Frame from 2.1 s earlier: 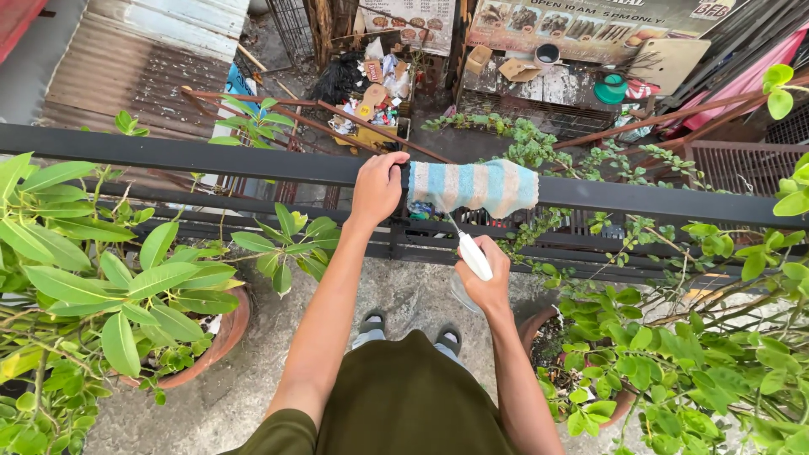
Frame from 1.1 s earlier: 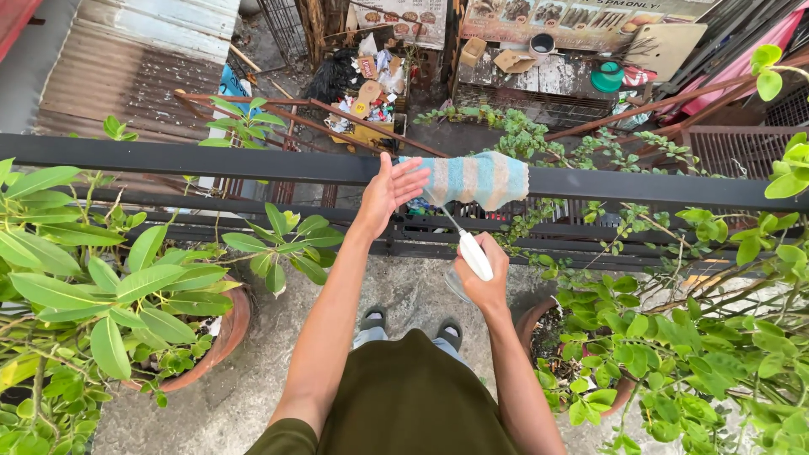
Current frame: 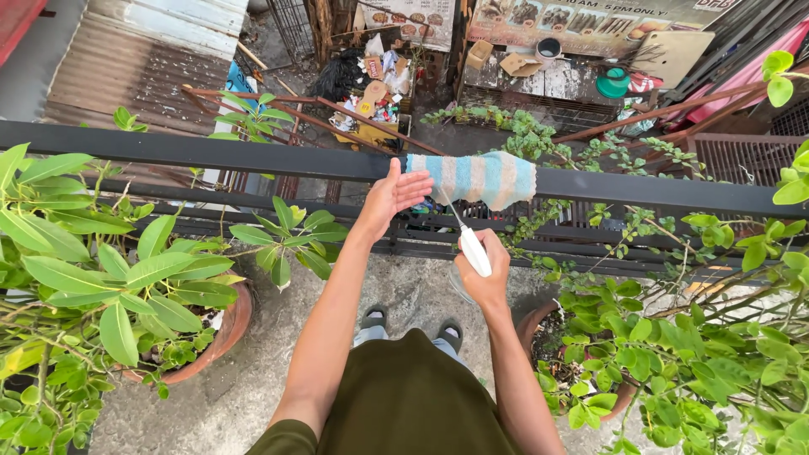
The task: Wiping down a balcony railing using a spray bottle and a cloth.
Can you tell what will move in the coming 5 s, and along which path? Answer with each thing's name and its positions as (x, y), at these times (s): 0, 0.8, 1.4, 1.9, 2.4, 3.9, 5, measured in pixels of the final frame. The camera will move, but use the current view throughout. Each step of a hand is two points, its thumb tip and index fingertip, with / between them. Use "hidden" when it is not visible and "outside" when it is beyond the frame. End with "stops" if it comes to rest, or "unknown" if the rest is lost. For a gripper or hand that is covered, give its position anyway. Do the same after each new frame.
blue and white striped cloth: (471, 178) (471, 178) (471, 178) (467, 180) (424, 174) (561, 190) (339, 167)
clear spray bottle with white trigger head: (473, 263) (499, 275) (526, 277) (519, 266) (510, 270) (575, 281) (466, 270)
left hand: (395, 158)/(427, 173) (494, 231)/(500, 221) (497, 205)/(479, 206) (500, 194)/(489, 165) (458, 195)/(447, 154) (602, 196)/(603, 170) (360, 167)/(352, 149)
right hand: (465, 257)/(462, 247) (486, 279)/(485, 261) (518, 271)/(522, 252) (508, 261)/(510, 243) (495, 268)/(498, 250) (557, 274)/(561, 251) (454, 265)/(455, 244)

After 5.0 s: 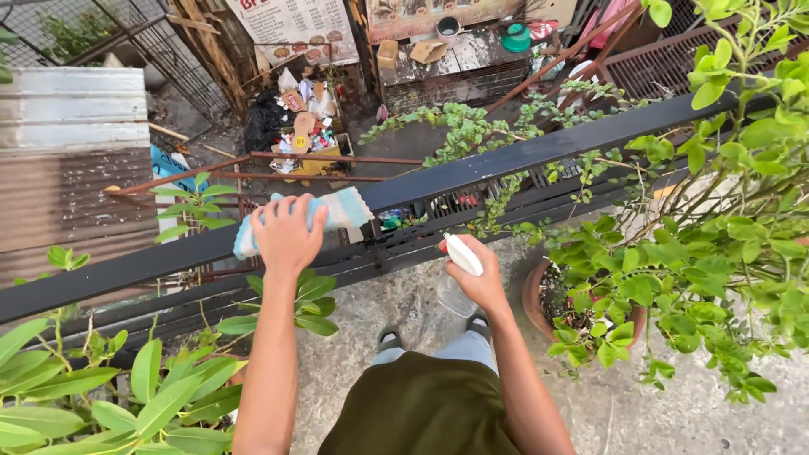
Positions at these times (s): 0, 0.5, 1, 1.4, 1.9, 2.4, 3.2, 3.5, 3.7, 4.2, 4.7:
blue and white striped cloth: (303, 219) (448, 182) (486, 166) (363, 202) (355, 206) (493, 167) (554, 142) (456, 176) (363, 199) (393, 193) (549, 149)
clear spray bottle with white trigger head: (461, 269) (539, 250) (582, 232) (514, 235) (471, 244) (559, 233) (605, 219) (567, 221) (530, 222) (515, 230) (591, 215)
left hand: (323, 211)/(309, 196) (482, 176)/(468, 150) (512, 164)/(490, 147) (391, 215)/(367, 182) (390, 215)/(360, 184) (531, 173)/(509, 138) (567, 161)/(575, 132) (461, 187)/(472, 162) (371, 201)/(380, 181) (420, 199)/(426, 177) (580, 162)/(593, 141)
right hand: (449, 269)/(442, 249) (524, 247)/(517, 226) (570, 234)/(558, 211) (499, 238)/(490, 215) (461, 247)/(454, 225) (547, 234)/(543, 211) (593, 222)/(587, 199) (556, 225)/(548, 201) (518, 228)/(511, 203) (501, 234)/(495, 209) (577, 218)/(569, 196)

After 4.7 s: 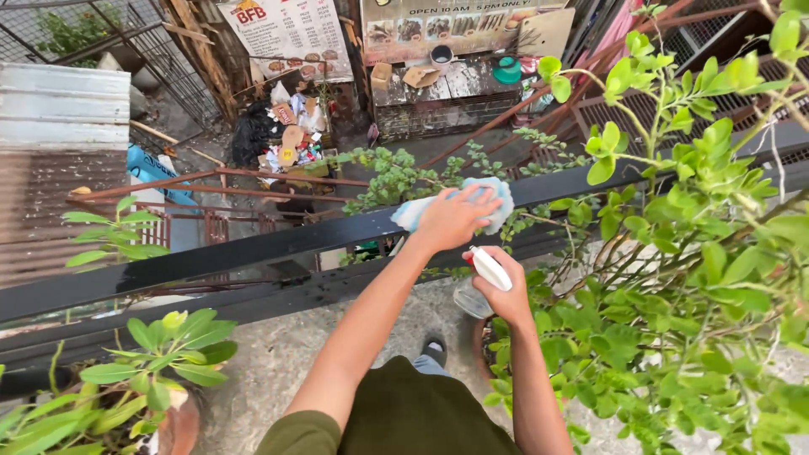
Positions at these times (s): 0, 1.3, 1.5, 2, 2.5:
blue and white striped cloth: (455, 207) (469, 202) (469, 202) (473, 200) (392, 219)
clear spray bottle with white trigger head: (485, 279) (394, 276) (395, 276) (450, 291) (419, 281)
left hand: (486, 222)/(501, 202) (460, 311)/(453, 307) (471, 299)/(454, 298) (501, 202)/(500, 170) (407, 235)/(406, 197)
right hand: (473, 281)/(466, 258) (430, 294)/(425, 279) (430, 293)/(425, 282) (441, 302)/(425, 283) (410, 292)/(396, 272)

